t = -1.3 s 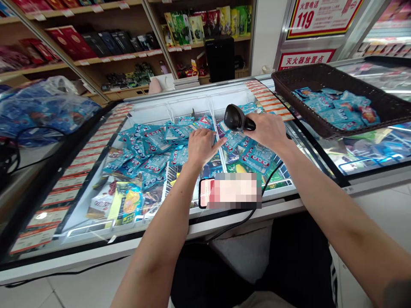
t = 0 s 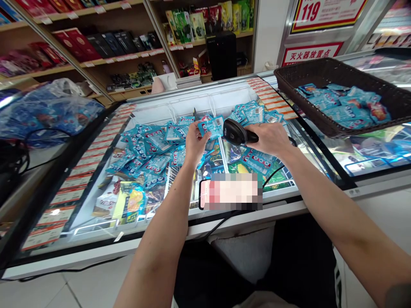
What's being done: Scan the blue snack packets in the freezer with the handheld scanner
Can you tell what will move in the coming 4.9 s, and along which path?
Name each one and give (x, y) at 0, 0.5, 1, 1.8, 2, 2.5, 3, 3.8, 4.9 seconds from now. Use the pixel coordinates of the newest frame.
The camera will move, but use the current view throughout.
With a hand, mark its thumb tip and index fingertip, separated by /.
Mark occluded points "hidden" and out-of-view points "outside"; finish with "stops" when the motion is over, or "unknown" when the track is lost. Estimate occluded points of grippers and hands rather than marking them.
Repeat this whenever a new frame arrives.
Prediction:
black handheld barcode scanner: (238, 133) (238, 132) (238, 131) (244, 127) (245, 125) (250, 122) (254, 116) (252, 115) (244, 111)
blue snack packet: (211, 127) (210, 127) (210, 127) (196, 128) hidden hidden hidden hidden hidden
left hand: (211, 130)/(205, 125) (210, 130)/(203, 123) (210, 130)/(203, 123) (189, 130)/(172, 118) (215, 139)/(213, 125) (202, 138)/(204, 132) (212, 136)/(213, 130) (251, 155)/(259, 139) (235, 133)/(230, 126)
right hand: (247, 140)/(247, 131) (248, 139)/(247, 131) (247, 139)/(247, 131) (251, 136)/(253, 127) (252, 134)/(255, 125) (255, 132)/(259, 124) (258, 128)/(263, 119) (257, 127)/(261, 118) (250, 122)/(254, 115)

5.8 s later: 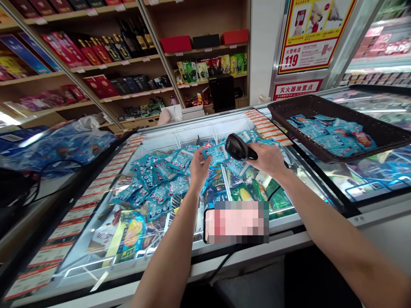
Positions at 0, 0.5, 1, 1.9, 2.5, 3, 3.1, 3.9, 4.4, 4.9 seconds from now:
black handheld barcode scanner: (240, 149) (237, 157) (236, 157) (241, 154) (243, 152) (243, 150) (243, 150) (241, 151) (237, 157) (237, 157)
blue snack packet: hidden hidden hidden hidden (223, 155) (223, 155) (223, 156) (216, 155) stops
left hand: (212, 158)/(207, 151) (210, 157)/(207, 149) (209, 157)/(206, 149) (205, 163)/(206, 156) (205, 167)/(212, 164) (225, 166)/(223, 162) (230, 166)/(226, 161) (211, 157)/(208, 160) stops
right hand: (247, 158)/(247, 148) (245, 164)/(246, 156) (245, 163)/(246, 156) (248, 162)/(249, 155) (250, 160)/(252, 153) (249, 159)/(252, 152) (249, 159)/(252, 152) (248, 159)/(249, 151) (244, 164)/(246, 156) (245, 164)/(245, 157)

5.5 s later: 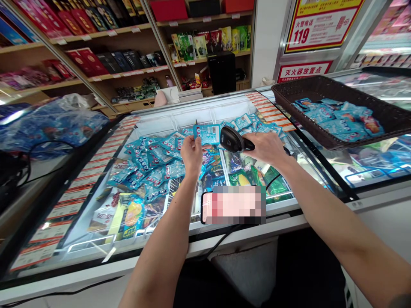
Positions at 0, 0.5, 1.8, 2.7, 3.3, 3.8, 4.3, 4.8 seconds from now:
black handheld barcode scanner: (235, 140) (236, 141) (241, 133) (236, 137) (232, 143) (231, 145) (236, 137) (240, 134)
blue snack packet: (207, 133) (195, 142) hidden hidden hidden hidden hidden hidden
blue snack packet: hidden hidden (221, 137) (214, 136) (211, 133) (211, 132) (201, 135) (201, 134)
left hand: (199, 137)/(199, 141) (184, 142)/(177, 133) (225, 149)/(217, 145) (209, 142)/(204, 132) (206, 142)/(203, 131) (207, 143)/(204, 131) (194, 143)/(190, 131) (216, 147)/(217, 143)

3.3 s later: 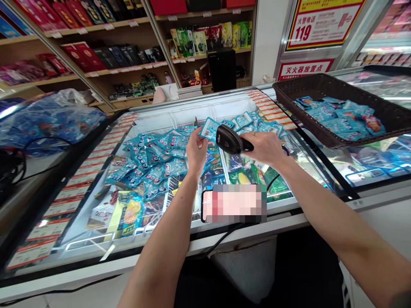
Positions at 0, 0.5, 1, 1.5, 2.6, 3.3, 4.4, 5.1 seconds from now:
black handheld barcode scanner: (233, 141) (232, 143) (237, 134) (240, 132) (242, 130) (240, 130) (235, 136) (233, 138)
blue snack packet: (211, 130) (211, 129) (201, 133) (201, 132) hidden hidden hidden hidden
blue snack packet: hidden hidden hidden hidden (221, 129) (220, 126) (200, 130) (206, 133)
left hand: (206, 140)/(203, 128) (208, 140)/(204, 129) (194, 140)/(190, 129) (217, 145)/(217, 141) (218, 132)/(216, 128) (224, 128)/(220, 123) (200, 133)/(192, 130) (206, 137)/(202, 135)
right hand: (242, 147)/(241, 139) (240, 149)/(240, 141) (245, 143)/(246, 135) (248, 141)/(249, 133) (248, 140)/(250, 132) (246, 140)/(248, 132) (243, 145)/(245, 137) (242, 146)/(243, 139)

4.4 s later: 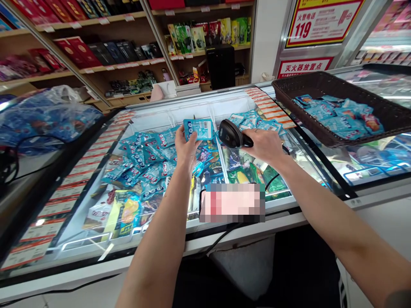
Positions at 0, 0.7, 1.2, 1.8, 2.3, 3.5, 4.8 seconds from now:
left hand: (198, 132)/(190, 129) (205, 136)/(200, 133) (203, 136)/(198, 133) (208, 146)/(218, 139) (201, 143)/(204, 142) (221, 141)/(211, 128) (204, 138)/(203, 125)

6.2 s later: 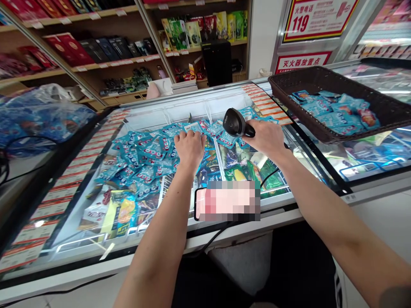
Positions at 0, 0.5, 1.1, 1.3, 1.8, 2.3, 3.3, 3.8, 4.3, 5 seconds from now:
black handheld barcode scanner: (238, 125) (235, 126) (231, 129) (231, 132) (228, 134) (228, 134) (239, 122) (238, 122) (235, 126) (232, 131)
blue snack packet: hidden (213, 128) (204, 128) (204, 129) (203, 130) (203, 130) (193, 131) (193, 131) hidden hidden
blue snack packet: hidden hidden hidden hidden hidden hidden (227, 138) (227, 138) (212, 130) (210, 130)
left hand: (206, 136)/(202, 137) (216, 130)/(213, 125) (200, 132)/(202, 121) (199, 134)/(199, 121) (199, 135)/(200, 123) (199, 135)/(200, 123) (206, 139)/(211, 140) (231, 146)/(222, 138) (207, 135)/(201, 125) (205, 136)/(201, 125)
right hand: (243, 134)/(247, 127) (242, 136)/(245, 129) (239, 139)/(242, 131) (238, 141)/(240, 133) (237, 142)/(238, 134) (237, 143)/(238, 134) (245, 133)/(249, 125) (244, 133)/(248, 126) (241, 136)/(245, 128) (239, 141)/(243, 133)

